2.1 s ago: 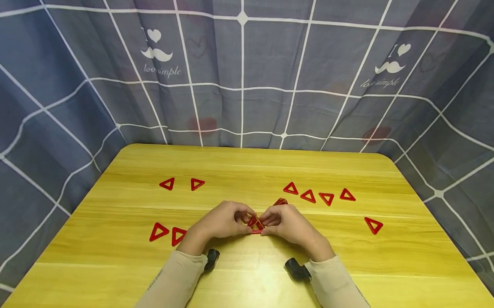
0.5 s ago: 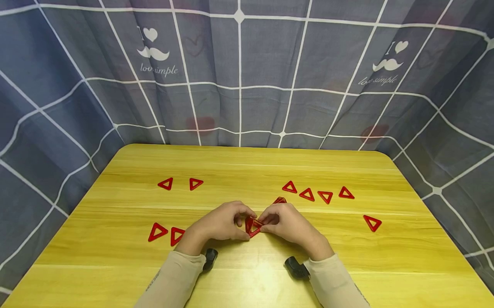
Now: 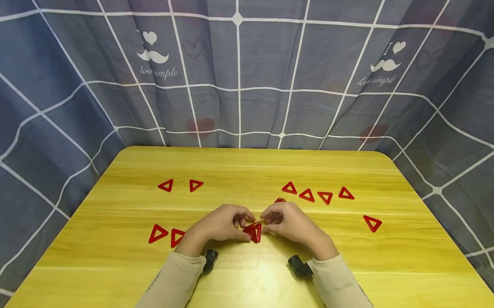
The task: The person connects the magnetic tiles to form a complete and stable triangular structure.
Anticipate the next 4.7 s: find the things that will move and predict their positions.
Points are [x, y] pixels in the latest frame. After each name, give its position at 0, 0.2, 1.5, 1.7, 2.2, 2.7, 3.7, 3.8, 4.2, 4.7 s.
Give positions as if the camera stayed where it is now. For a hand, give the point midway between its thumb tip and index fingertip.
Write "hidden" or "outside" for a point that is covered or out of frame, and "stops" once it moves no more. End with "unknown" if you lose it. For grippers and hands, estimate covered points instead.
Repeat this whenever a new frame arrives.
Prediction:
red triangular magnetic tile: [325, 198] [325, 198] [325, 198] [325, 198] [324, 197] [325, 198] [288, 212] [285, 214] [269, 224] [263, 225]
right hand: [260, 227] [267, 220] [321, 196] [321, 195] [322, 197] [322, 201] [286, 217] [282, 220] [266, 231] [258, 230]

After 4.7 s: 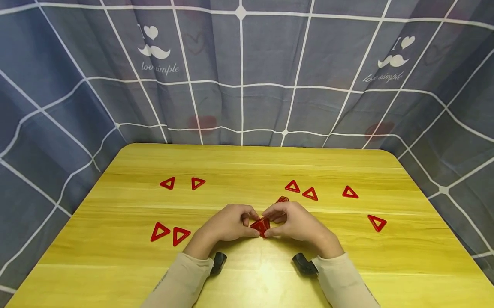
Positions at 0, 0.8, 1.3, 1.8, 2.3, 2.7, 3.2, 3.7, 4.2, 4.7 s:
red magnetic tile pyramid: [260, 227] [265, 213] stops
red triangular magnetic tile: [181, 234] [181, 234] [181, 234] [181, 234] [184, 235] [219, 231] [259, 245] [262, 254] stops
left hand: [257, 230] [237, 218] [189, 230] [177, 239] [180, 240] [214, 235] [255, 248] [259, 258] stops
right hand: [261, 229] [265, 213] [270, 206] [301, 195] [322, 191] [321, 194] [312, 196] [307, 195] [307, 198] [309, 204]

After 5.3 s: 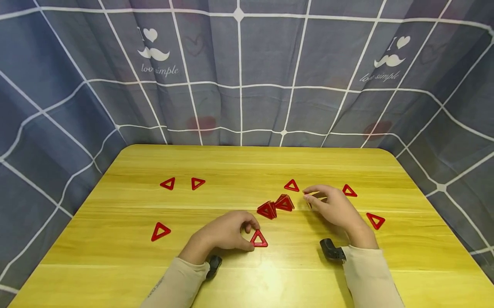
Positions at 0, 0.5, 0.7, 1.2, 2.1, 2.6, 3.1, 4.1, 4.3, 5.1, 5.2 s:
red triangular magnetic tile: [308, 202] [289, 214] [281, 221] [268, 232] [262, 234] [261, 233] stops
red triangular magnetic tile: [198, 183] [198, 183] [198, 183] [198, 183] [198, 183] [198, 183] [197, 181] [211, 185] [227, 197] [253, 227] [252, 226]
left hand: [255, 243] [254, 242] [254, 242] [255, 240] [253, 241] [224, 205] [201, 184] [211, 191] [226, 201] [253, 232] [253, 232]
right hand: [303, 197] [285, 212] [277, 219] [265, 231] [260, 239] stops

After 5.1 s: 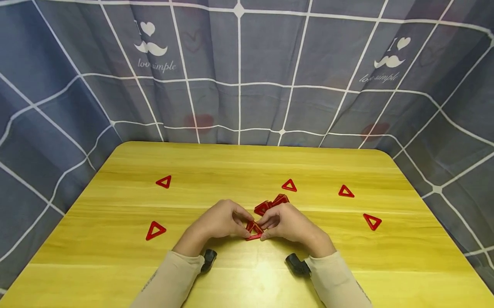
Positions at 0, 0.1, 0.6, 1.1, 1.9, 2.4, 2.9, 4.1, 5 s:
red triangular magnetic tile: [372, 222] [372, 222] [372, 222] [372, 222] [372, 222] [369, 220] [366, 216] [346, 204] [292, 216]
right hand: [257, 236] [258, 237] [259, 236] [286, 219] [368, 215] [364, 220] [362, 220] [342, 203] [286, 220]

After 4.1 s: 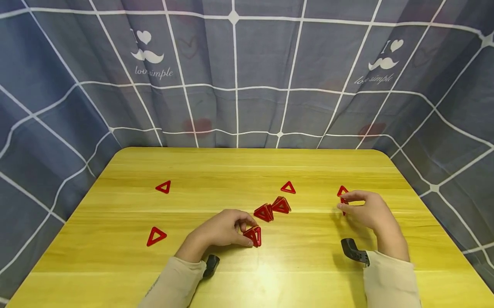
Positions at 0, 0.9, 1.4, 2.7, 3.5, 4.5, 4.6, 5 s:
red triangular magnetic tile: [253, 236] [254, 233] [255, 233] [254, 224] stops
red triangular magnetic tile: [343, 206] [289, 219] [267, 227] hidden hidden hidden hidden hidden
red triangular magnetic tile: [156, 235] [156, 235] [156, 235] [156, 235] [156, 235] [156, 236] [159, 234] [189, 230]
left hand: [253, 239] [254, 236] [254, 235] [250, 229] [166, 230] [149, 238] [152, 238] [183, 234]
right hand: [340, 204] [284, 222] [263, 233] [254, 224] stops

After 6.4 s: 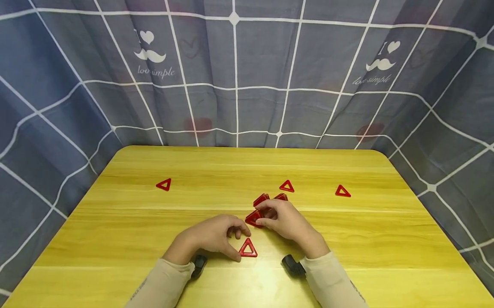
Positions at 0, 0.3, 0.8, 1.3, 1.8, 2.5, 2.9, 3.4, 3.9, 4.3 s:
red triangular magnetic tile: [286, 187] [286, 187] [286, 187] [286, 186] [289, 183] [285, 199] [272, 229] [258, 243] [253, 245] [253, 244]
right hand: [253, 219] [255, 216] [290, 192] [282, 189] [286, 187] [281, 202] [270, 232] [258, 246] [253, 249] [252, 250]

